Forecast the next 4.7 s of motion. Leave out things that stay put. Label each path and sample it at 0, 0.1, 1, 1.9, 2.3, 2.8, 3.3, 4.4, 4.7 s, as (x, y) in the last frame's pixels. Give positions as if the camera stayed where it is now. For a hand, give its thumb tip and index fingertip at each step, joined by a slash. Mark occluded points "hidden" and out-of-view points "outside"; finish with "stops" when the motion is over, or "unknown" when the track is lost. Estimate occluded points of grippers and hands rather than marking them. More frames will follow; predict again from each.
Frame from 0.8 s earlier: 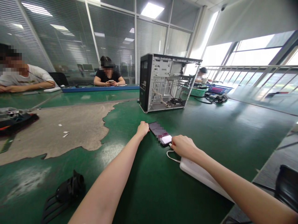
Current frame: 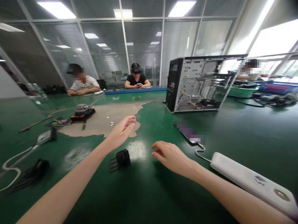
left hand: (134, 125)/(137, 118) (116, 138)/(117, 131) (123, 164)/(125, 147) stops
right hand: (153, 152)/(153, 149) (142, 155)/(141, 149) (120, 157)/(123, 151) (122, 154)/(123, 150) (122, 153)/(124, 150) (122, 153)/(124, 150) (121, 153)/(124, 149) (122, 152)/(124, 149) (121, 156)/(124, 150)

